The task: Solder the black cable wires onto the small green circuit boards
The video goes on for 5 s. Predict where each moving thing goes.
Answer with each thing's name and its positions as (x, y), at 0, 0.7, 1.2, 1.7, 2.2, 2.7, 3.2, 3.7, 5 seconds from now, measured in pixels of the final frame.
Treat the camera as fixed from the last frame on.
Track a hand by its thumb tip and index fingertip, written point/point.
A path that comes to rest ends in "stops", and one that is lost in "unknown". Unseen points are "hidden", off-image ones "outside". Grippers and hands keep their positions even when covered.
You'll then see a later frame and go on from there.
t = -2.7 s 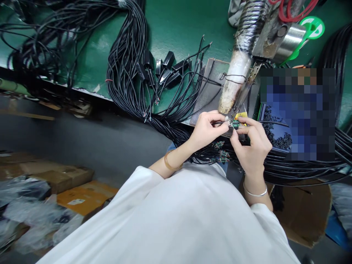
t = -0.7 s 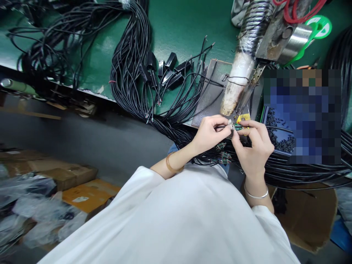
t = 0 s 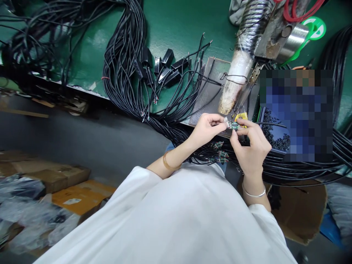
small green circuit board with short black lead: (234, 126) (233, 127) (234, 140) (233, 140) (234, 142) (236, 134) (233, 135) (234, 135) (230, 137)
long black cable with stripped end: (217, 123) (216, 123) (217, 141) (217, 139) (219, 142) (220, 136) (219, 137) stops
thin silver wire: hidden hidden hidden (260, 127) (270, 116) (276, 108) (279, 126) hidden hidden
left hand: (230, 125)/(226, 130) (230, 127)/(225, 131) (232, 147)/(228, 141) (230, 143)/(222, 146) (231, 143)/(221, 148) (231, 137)/(222, 143) (233, 138)/(228, 143) (235, 137)/(227, 143) (231, 138)/(225, 145)
right hand: (235, 132)/(236, 137) (233, 134)/(235, 138) (242, 140)/(246, 140) (254, 139)/(254, 139) (240, 146)/(240, 147) (274, 130)/(273, 128) (283, 136)/(287, 137) (248, 140)/(248, 139) (234, 141)/(233, 137)

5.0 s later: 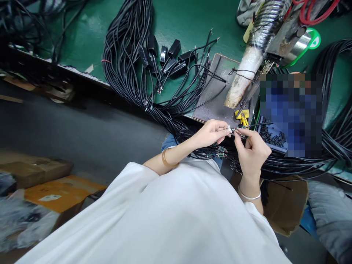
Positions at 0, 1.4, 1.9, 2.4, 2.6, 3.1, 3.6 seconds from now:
small green circuit board with short black lead: (234, 131) (237, 122) (241, 119) (240, 119) (240, 119) (238, 122) (238, 122)
long black cable with stripped end: (221, 130) (221, 119) (223, 116) (223, 116) (223, 116) (222, 119) (228, 123)
left hand: (236, 131)/(228, 138) (235, 121)/(232, 127) (238, 116)/(233, 123) (237, 117)/(232, 122) (237, 117)/(232, 122) (235, 120)/(229, 126) (229, 125)/(230, 123)
right hand: (237, 135)/(237, 131) (240, 130)/(242, 130) (241, 125)/(242, 125) (240, 124)/(239, 124) (240, 125)/(240, 125) stops

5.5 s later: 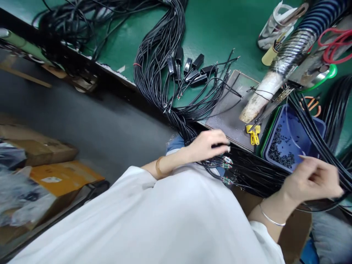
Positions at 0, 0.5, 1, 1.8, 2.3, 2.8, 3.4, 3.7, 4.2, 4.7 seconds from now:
long black cable with stripped end: hidden (217, 60) (235, 168) (223, 117) (233, 126) (239, 136) (235, 133) (234, 132) (232, 126) (232, 124)
small green circuit board with short black lead: hidden hidden hidden (309, 87) (278, 117) (244, 151) (243, 148) (241, 147) (239, 141) (239, 140)
thin silver wire: (290, 132) hidden hidden hidden hidden (292, 135) (274, 141) (272, 141) hidden hidden
left hand: (227, 147)/(227, 144) (218, 96)/(218, 98) (233, 173)/(226, 173) (233, 127)/(231, 131) (243, 139)/(238, 140) (245, 150)/(236, 153) (245, 143)/(233, 147) (246, 142)/(232, 146) (244, 136)/(231, 141) (241, 133)/(230, 139)

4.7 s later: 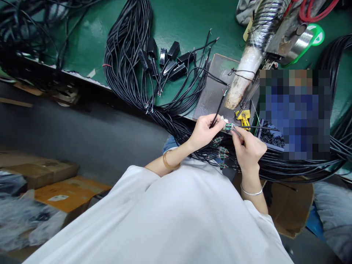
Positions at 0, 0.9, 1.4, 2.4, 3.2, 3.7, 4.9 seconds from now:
long black cable with stripped end: (218, 112) (220, 111) (210, 117) (222, 129) (219, 113) (222, 111) (223, 109)
small green circuit board with short black lead: (228, 128) (230, 126) (230, 123) (232, 137) (231, 120) (234, 115) (235, 114)
thin silver wire: hidden (267, 117) (275, 128) (265, 123) hidden hidden hidden
left hand: (229, 120)/(219, 129) (230, 120)/(218, 128) (226, 133)/(226, 132) (235, 145)/(232, 147) (234, 125)/(224, 128) (240, 120)/(228, 124) (241, 120)/(228, 124)
right hand: (232, 133)/(234, 128) (242, 131)/(246, 123) (242, 134)/(242, 133) (237, 136)/(235, 130) (242, 127)/(244, 129) (241, 123)/(244, 127) (242, 123)/(245, 125)

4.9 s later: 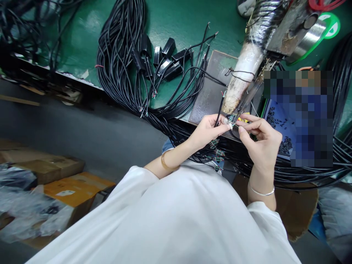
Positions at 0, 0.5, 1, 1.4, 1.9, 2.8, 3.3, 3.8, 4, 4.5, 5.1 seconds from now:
long black cable with stripped end: (219, 113) (220, 115) (221, 114) (221, 114) (220, 115) (220, 114) (221, 114) (221, 114) (221, 114) (221, 115) (220, 133)
small green circuit board with short black lead: (232, 119) (232, 121) (233, 120) (233, 119) (231, 121) (232, 119) (232, 120) (232, 119) (232, 119) (231, 121) (229, 139)
left hand: (238, 126)/(225, 129) (238, 127)/(223, 131) (239, 125)/(227, 129) (238, 126)/(225, 128) (238, 129)/(223, 131) (239, 126)/(227, 129) (238, 126)/(224, 130) (239, 125)/(227, 128) (239, 124)/(228, 128) (238, 127)/(225, 131) (234, 148)/(221, 148)
right hand: (239, 128)/(242, 131) (240, 130)/(244, 134) (241, 128)/(245, 133) (241, 129)/(245, 133) (240, 130)/(244, 134) (239, 128)/(241, 130) (239, 129)/(241, 132) (239, 128)/(241, 130) (240, 128)/(242, 131) (239, 130)/(241, 133) (238, 144)/(240, 146)

